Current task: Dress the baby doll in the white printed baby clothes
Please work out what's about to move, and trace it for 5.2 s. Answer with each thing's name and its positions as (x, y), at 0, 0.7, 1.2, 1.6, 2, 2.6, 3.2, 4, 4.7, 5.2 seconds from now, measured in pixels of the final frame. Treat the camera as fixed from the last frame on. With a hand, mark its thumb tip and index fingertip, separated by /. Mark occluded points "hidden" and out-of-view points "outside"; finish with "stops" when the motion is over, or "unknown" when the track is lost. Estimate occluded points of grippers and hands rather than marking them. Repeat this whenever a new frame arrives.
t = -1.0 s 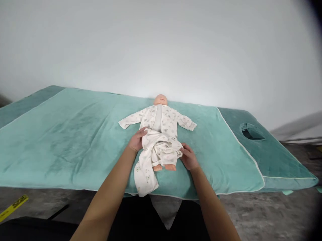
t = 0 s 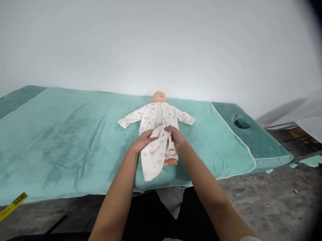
white printed baby pants: (158, 149) (154, 151) (158, 151) (158, 154) (158, 153) (166, 150) (163, 148) (163, 145) (165, 147) (159, 152)
left hand: (158, 139)/(160, 133) (153, 131)/(152, 130) (159, 136)/(154, 135) (155, 137)/(153, 134) (155, 136)/(152, 133) (158, 147)/(159, 139) (155, 144)/(157, 138) (155, 144)/(157, 136) (162, 142)/(159, 134) (153, 143)/(153, 138)
right hand: (165, 130)/(164, 130) (154, 140)/(155, 139) (161, 139)/(158, 135) (156, 151)/(155, 147) (160, 143)/(157, 141) (166, 135)/(163, 133) (161, 131)/(157, 135) (162, 133)/(156, 130) (161, 133)/(156, 134) (159, 150)/(152, 143)

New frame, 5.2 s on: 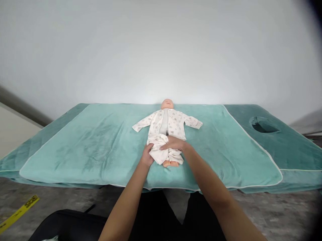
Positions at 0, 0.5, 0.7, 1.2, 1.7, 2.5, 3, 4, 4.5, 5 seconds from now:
white printed baby pants: (163, 151) (167, 146) (169, 146) (169, 144) (165, 149) (164, 159) stops
left hand: (157, 143)/(158, 139) (169, 151)/(159, 132) (168, 146)/(160, 133) (166, 140)/(164, 132) (165, 153)/(161, 146) (167, 165)/(167, 161) (163, 162)/(163, 158) (161, 162)/(159, 155) (159, 163)/(161, 156) (164, 160)/(164, 154)
right hand: (161, 149)/(157, 144) (163, 136)/(162, 135) (163, 137)/(161, 135) (166, 147)/(163, 135) (164, 149)/(161, 142) (164, 155)/(161, 143) (166, 151)/(163, 138) (163, 157)/(162, 137) (165, 160)/(163, 137) (169, 160)/(161, 140)

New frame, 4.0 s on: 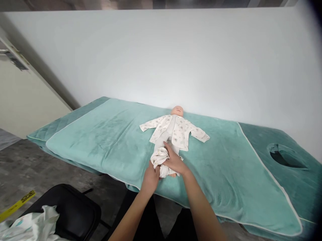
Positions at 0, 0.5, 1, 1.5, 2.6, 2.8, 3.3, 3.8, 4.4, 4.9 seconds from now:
left hand: (158, 166)/(157, 158) (155, 166)/(158, 160) (160, 165)/(162, 158) (157, 167)/(150, 149) (155, 169)/(151, 153) (154, 169)/(154, 159) (152, 166)/(153, 160) (147, 156)/(152, 151) (157, 141)/(155, 135) (146, 123)/(145, 124)
right hand: (160, 161)/(164, 142) (161, 165)/(164, 142) (164, 166)/(161, 144) (163, 160)/(159, 157) (162, 158)/(159, 155) (162, 159)/(158, 156) (163, 161)/(161, 155) (160, 160)/(162, 156) (171, 144)/(172, 139) unknown

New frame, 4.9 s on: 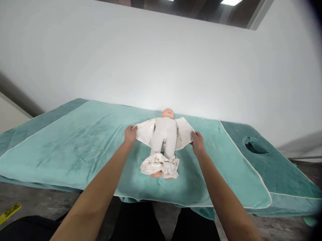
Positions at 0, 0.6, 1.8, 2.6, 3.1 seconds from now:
white printed baby pants: (160, 165) (159, 165) (160, 158) (164, 150) (164, 148)
left hand: (138, 128)/(138, 129) (153, 157)/(153, 156) (154, 139)/(159, 132) (161, 129)/(160, 129) (158, 122)/(157, 125)

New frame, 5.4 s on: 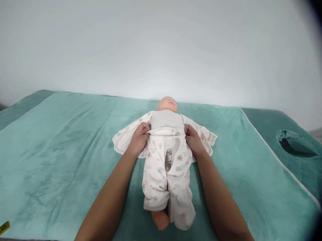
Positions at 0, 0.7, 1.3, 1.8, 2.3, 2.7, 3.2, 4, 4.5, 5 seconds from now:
left hand: (151, 137)/(148, 132) (157, 142)/(160, 130) (151, 135)/(153, 133) (155, 134)/(156, 133) (155, 125)/(153, 125) (152, 127)/(156, 125) (152, 138)/(152, 139) (151, 130)/(148, 128) (152, 127)/(152, 128) (154, 128)/(153, 128)
right hand: (183, 136)/(186, 134) (179, 140)/(175, 132) (186, 133)/(185, 133) (179, 135)/(177, 134) (180, 124)/(178, 126) (180, 124)/(179, 126) (183, 136)/(182, 138) (180, 130)/(185, 131) (185, 129)/(181, 127) (181, 126)/(183, 128)

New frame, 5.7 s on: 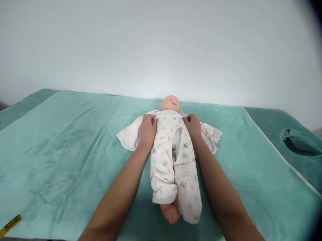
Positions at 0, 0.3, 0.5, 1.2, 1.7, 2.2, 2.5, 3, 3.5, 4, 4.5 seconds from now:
white printed baby pants: (174, 161) (173, 162) (173, 162) (172, 161) (173, 160) (178, 163) (172, 160) (170, 158) (171, 157) (172, 160) (172, 181)
left hand: (155, 120)/(155, 120) (156, 119)/(158, 117) (155, 118)/(157, 116) (156, 119)/(155, 119) (157, 133)/(159, 132) (162, 136)/(163, 130) (162, 129)/(159, 127) (156, 123)/(157, 125) (156, 135)/(153, 131) (150, 200)/(152, 192) outside
right hand: (184, 118)/(187, 121) (182, 118)/(183, 119) (181, 118)/(181, 119) (181, 115)/(182, 117) (187, 128)/(184, 128) (184, 133)/(181, 128) (183, 132)/(183, 130) (183, 130)/(181, 130) (189, 132)/(186, 129) (170, 208)/(164, 203) outside

